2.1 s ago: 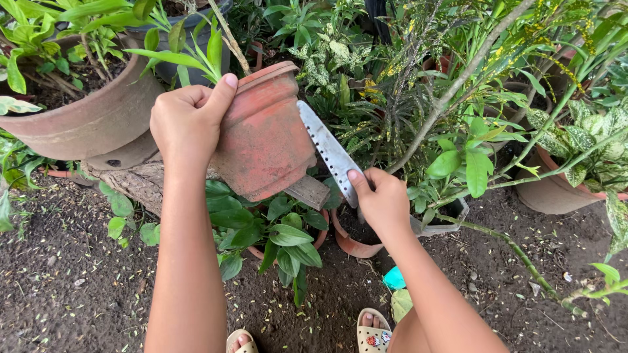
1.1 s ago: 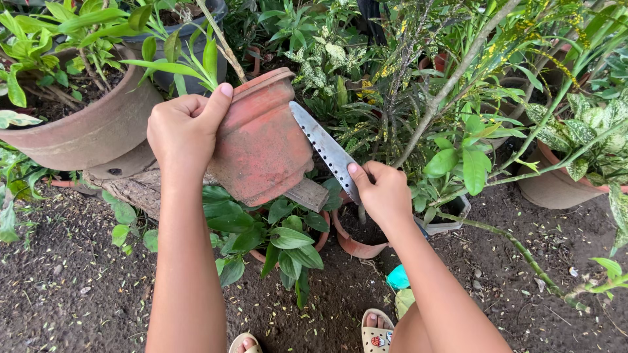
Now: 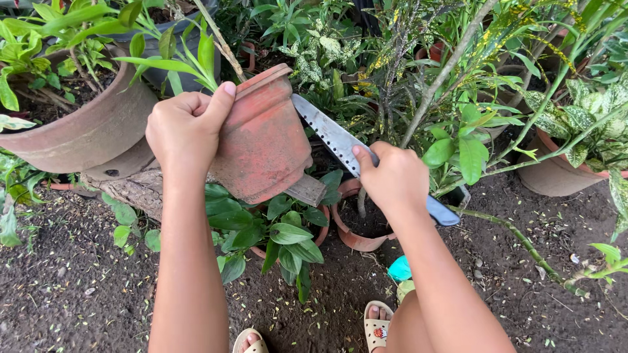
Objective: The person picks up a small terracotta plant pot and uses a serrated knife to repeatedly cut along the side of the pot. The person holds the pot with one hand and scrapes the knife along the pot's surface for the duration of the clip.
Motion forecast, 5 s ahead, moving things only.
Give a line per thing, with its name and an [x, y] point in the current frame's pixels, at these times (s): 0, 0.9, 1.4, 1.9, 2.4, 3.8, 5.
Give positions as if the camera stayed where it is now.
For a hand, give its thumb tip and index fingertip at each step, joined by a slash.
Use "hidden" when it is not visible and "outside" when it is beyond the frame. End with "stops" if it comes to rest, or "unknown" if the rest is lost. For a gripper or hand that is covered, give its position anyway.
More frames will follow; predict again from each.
perforated knife with black handle: [359, 161] [356, 157] [354, 166] [359, 165] [356, 167] [338, 187] [348, 188]
right hand: [355, 148]/[369, 157] [363, 173]/[350, 148] [362, 176]/[354, 155] [361, 159]/[361, 154] [358, 163]/[361, 159] [341, 177]/[349, 184] [348, 178]/[357, 187]

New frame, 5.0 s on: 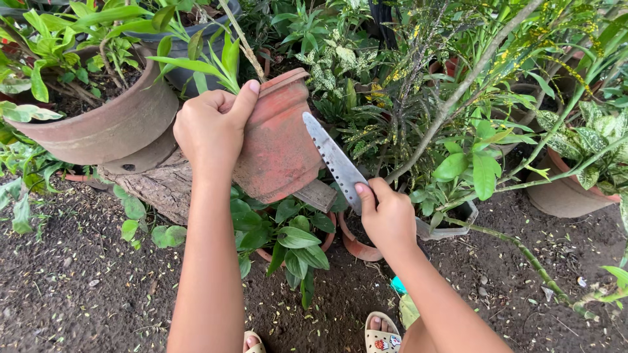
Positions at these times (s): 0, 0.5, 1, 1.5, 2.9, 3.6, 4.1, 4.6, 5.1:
perforated knife with black handle: [358, 193] [356, 201] [356, 200] [358, 205] [364, 205] [362, 213] [373, 218] [372, 219] [368, 216]
left hand: [254, 84]/[236, 113] [254, 84]/[236, 115] [253, 81]/[235, 115] [251, 80]/[233, 115] [252, 79]/[235, 113] [258, 76]/[238, 114] [260, 74]/[238, 111] stops
right hand: [359, 184]/[367, 193] [358, 192]/[367, 200] [356, 190]/[367, 198] [362, 201]/[370, 204] [366, 204]/[377, 209] [362, 212]/[372, 220] [372, 215]/[383, 223] [372, 219]/[382, 223] [368, 215]/[380, 217]

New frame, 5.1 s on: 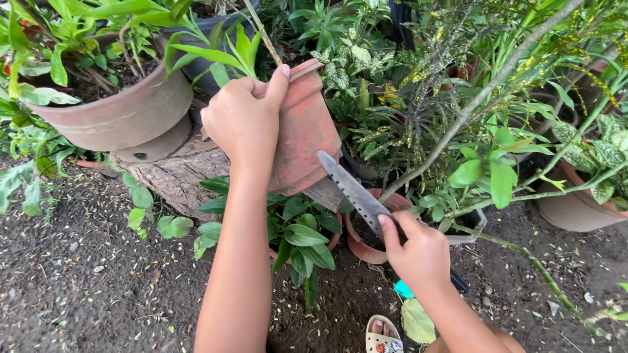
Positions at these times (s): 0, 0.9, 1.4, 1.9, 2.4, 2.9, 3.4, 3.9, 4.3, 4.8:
small terracotta pot with plant: [295, 128] [297, 127] [297, 127] [294, 125] [285, 123] [279, 129] [286, 125] [291, 127] stops
perforated knife with black handle: [381, 218] [385, 210] [379, 206] [385, 205] [375, 210] [403, 193] [390, 221] [384, 223] [388, 220] [400, 223]
left hand: [285, 67]/[262, 102] [287, 68]/[264, 103] [287, 68]/[264, 105] [278, 67]/[262, 103] [256, 88]/[242, 79] [243, 95]/[236, 87] [244, 95]/[237, 89] [253, 95]/[242, 93] [251, 105]/[243, 102] [250, 106]/[240, 106]
right hand: [381, 216]/[393, 219] [385, 207]/[393, 207] [379, 206]/[390, 206] [386, 201]/[394, 203] [377, 205]/[386, 210] [408, 201]/[412, 193] [393, 226]/[396, 199] [391, 234]/[393, 208] [391, 226]/[393, 203] [403, 229]/[399, 207]

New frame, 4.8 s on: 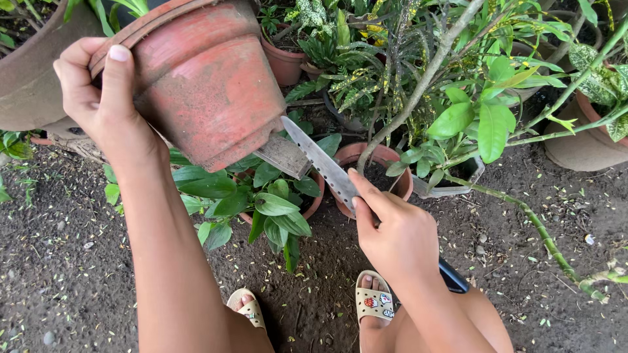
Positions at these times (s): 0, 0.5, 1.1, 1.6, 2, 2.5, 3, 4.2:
perforated knife with black handle: [353, 194] [355, 193] [346, 195] [350, 197] [359, 192] [352, 201] [349, 197] [336, 196]
left hand: [118, 50]/[106, 50] [124, 50]/[117, 51] [126, 50]/[117, 51] [130, 54]/[121, 54] [135, 54]/[124, 54] [135, 52]/[124, 52] [138, 47]/[126, 50] [128, 47]/[120, 51]
right hand: [358, 200]/[351, 174] [359, 196]/[355, 169] [351, 201]/[349, 173] [356, 203]/[352, 173] [362, 196]/[355, 168] [357, 207]/[352, 177] [350, 202]/[358, 201] [336, 199]/[342, 195]

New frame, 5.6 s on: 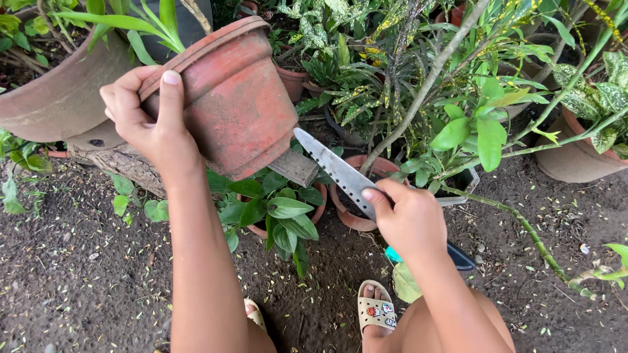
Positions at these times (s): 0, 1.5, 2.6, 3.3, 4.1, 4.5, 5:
perforated knife with black handle: [370, 194] [380, 191] [368, 196] [362, 199] [357, 203] [344, 212] [349, 206]
left hand: [173, 74]/[161, 76] [192, 73]/[176, 73] [192, 70]/[176, 69] [194, 67]/[175, 69] [193, 62]/[173, 64] stops
right hand: [366, 190]/[374, 189] [373, 183]/[386, 187] [364, 193]/[383, 198] [358, 199]/[378, 211] [352, 206]/[372, 220] [339, 214]/[360, 227] [345, 208]/[366, 224]

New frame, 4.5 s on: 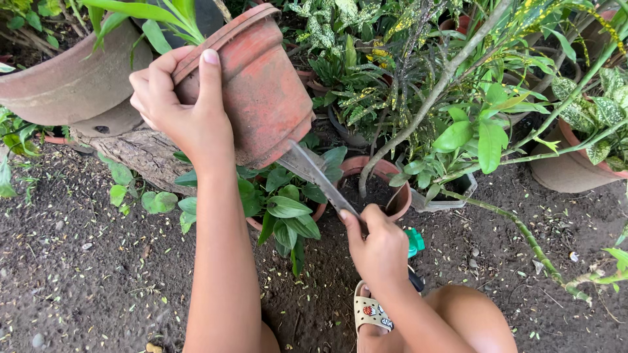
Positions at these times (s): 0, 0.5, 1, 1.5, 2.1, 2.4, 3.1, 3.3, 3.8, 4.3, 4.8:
small terracotta pot with plant: [248, 88] [246, 89] [247, 91] [255, 92] [257, 91] [258, 89] [265, 91] [267, 93] [243, 86] stops
perforated knife with black handle: [349, 212] [354, 206] [356, 203] [384, 194] [379, 202] [381, 190] [385, 191] [365, 209] [362, 188] [359, 192] [365, 184]
left hand: [211, 55]/[190, 56] [207, 54]/[187, 57] [210, 55]/[191, 56] [224, 56]/[201, 59] [227, 56]/[203, 60] [230, 58]/[208, 60] [235, 61]/[215, 63] [237, 63]/[216, 64] [194, 58]/[183, 60] stops
right hand: [344, 214]/[364, 227] [351, 207]/[370, 224] [353, 205]/[374, 224] [376, 195]/[396, 207] [370, 199]/[394, 215] [374, 189]/[396, 204] [376, 190]/[394, 200] [355, 204]/[375, 217] [360, 187]/[369, 179] [356, 192]/[374, 199] [360, 183]/[379, 192]

